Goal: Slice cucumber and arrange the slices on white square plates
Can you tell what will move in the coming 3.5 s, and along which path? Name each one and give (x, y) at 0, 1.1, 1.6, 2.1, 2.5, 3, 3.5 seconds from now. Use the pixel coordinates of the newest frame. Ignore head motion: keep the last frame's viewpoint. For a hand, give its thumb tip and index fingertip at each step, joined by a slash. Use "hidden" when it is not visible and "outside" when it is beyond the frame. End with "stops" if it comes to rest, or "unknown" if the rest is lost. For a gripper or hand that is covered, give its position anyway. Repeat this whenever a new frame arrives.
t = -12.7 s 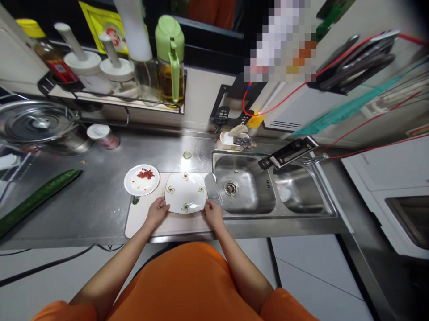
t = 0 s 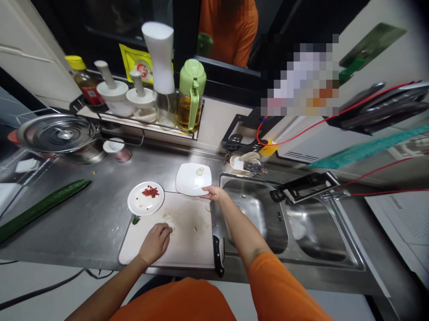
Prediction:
thin cucumber slice: (199, 173) hidden hidden hidden (204, 184) (232, 226) hidden
right hand: (201, 188)/(201, 184) (201, 175)/(200, 171) (197, 175)/(199, 171) (198, 177)/(195, 175) (202, 185)/(201, 182) (229, 224)/(230, 222) (198, 172)/(198, 170)

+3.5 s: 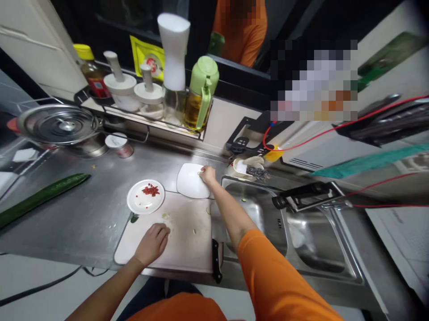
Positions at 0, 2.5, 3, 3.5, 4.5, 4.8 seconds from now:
black-handled kitchen knife: (217, 237) (217, 237) (217, 237) (217, 237) (200, 239) (190, 235)
short cucumber piece: (134, 218) (134, 218) (134, 218) (135, 220) (179, 234) (178, 232)
left hand: (167, 235)/(171, 231) (165, 237)/(168, 233) (163, 237)/(167, 232) (137, 221)/(136, 215) (180, 236)/(182, 232) (178, 235)/(181, 233)

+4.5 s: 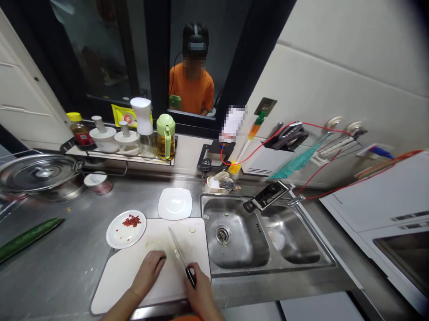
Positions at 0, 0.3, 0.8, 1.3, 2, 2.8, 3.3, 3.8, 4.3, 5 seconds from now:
black-handled kitchen knife: (182, 254) (172, 253) (163, 251) (167, 250) (168, 259) (167, 257) (165, 254) (167, 256) (169, 258) (165, 255)
short cucumber piece: (163, 259) (161, 256) (160, 255) stops
right hand: (189, 278)/(186, 269) (183, 271)/(181, 268) (178, 270)/(173, 259) (181, 269)/(174, 262) (184, 280)/(177, 276) (184, 277)/(177, 275) (180, 272)/(173, 270) (184, 279)/(176, 275) (186, 282)/(178, 280) (180, 274)/(174, 272)

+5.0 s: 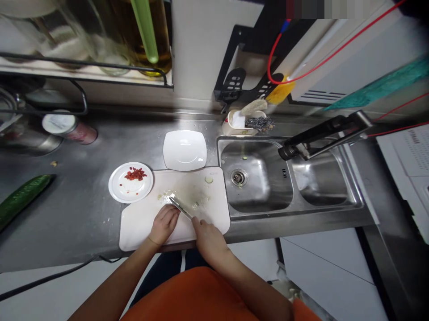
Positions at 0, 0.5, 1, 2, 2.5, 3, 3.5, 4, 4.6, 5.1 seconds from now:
right hand: (202, 228)/(195, 224) (204, 228)/(196, 222) (208, 236)/(200, 231) (197, 223)/(190, 218) (206, 235)/(197, 228) (208, 237)/(199, 230) (207, 235)/(199, 231) (197, 224)/(191, 220) (206, 235)/(198, 230) (206, 237)/(199, 232)

